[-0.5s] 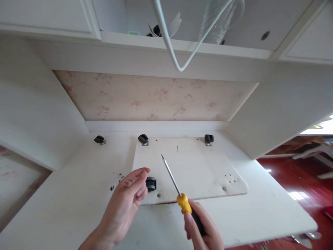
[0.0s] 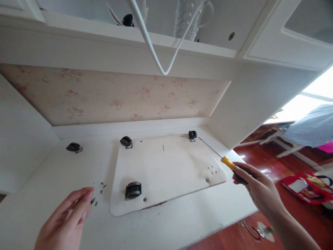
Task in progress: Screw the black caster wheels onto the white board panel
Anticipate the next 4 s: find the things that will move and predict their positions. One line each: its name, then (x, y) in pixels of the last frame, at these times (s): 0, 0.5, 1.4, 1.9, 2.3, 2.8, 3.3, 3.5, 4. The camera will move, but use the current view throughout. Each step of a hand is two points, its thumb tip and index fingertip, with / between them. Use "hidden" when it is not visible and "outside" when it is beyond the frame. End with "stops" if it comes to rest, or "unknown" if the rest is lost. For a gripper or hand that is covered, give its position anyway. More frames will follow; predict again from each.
yellow and black screwdriver: (224, 160) (222, 144) (216, 139) (213, 135) (207, 129) (204, 128) (202, 126) stops
right hand: (235, 167)/(233, 165) (229, 143)/(228, 144) (221, 137)/(222, 139) (217, 132)/(218, 135) (208, 124)/(212, 121) (204, 120)/(206, 118) (201, 115)/(202, 116) (202, 118)/(200, 115) (199, 119)/(202, 118)

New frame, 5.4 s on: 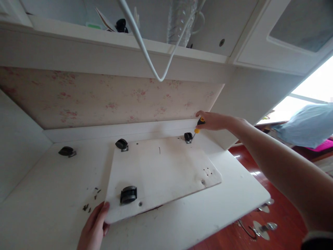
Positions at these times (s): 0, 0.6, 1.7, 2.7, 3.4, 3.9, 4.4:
right hand: (196, 127)/(196, 118) (196, 126)/(203, 121) (193, 127)/(203, 125) unknown

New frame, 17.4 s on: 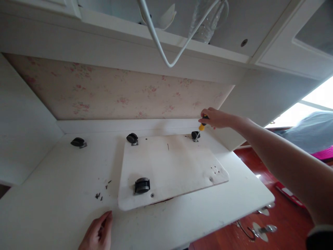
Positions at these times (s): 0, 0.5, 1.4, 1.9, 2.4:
right hand: (199, 121)/(201, 119) (200, 121)/(207, 119) (202, 122)/(206, 117) (202, 126)/(205, 119) (203, 124)/(207, 124)

